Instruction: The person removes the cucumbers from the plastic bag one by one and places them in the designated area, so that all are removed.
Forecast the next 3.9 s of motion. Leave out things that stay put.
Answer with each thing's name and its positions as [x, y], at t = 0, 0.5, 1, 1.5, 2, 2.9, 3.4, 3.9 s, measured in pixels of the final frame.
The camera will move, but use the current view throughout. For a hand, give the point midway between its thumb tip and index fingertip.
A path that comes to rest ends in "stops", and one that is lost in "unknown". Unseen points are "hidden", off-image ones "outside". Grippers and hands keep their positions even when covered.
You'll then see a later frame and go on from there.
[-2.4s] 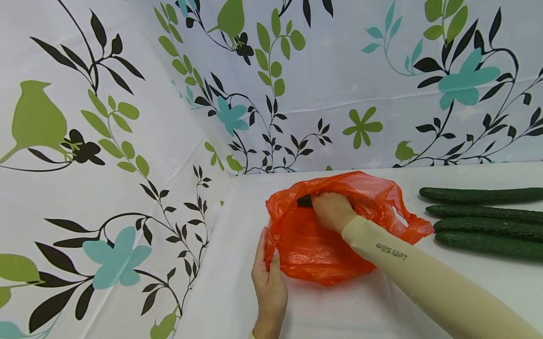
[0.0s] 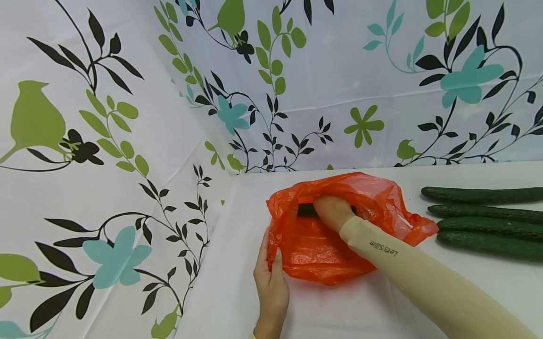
dark green cucumber: hidden [311, 211] [311, 210] [311, 217] [312, 221] [314, 223] [321, 219] [330, 214]
left hand: [269, 236] [270, 236] [266, 235] [261, 235] [256, 236] [252, 237] stops

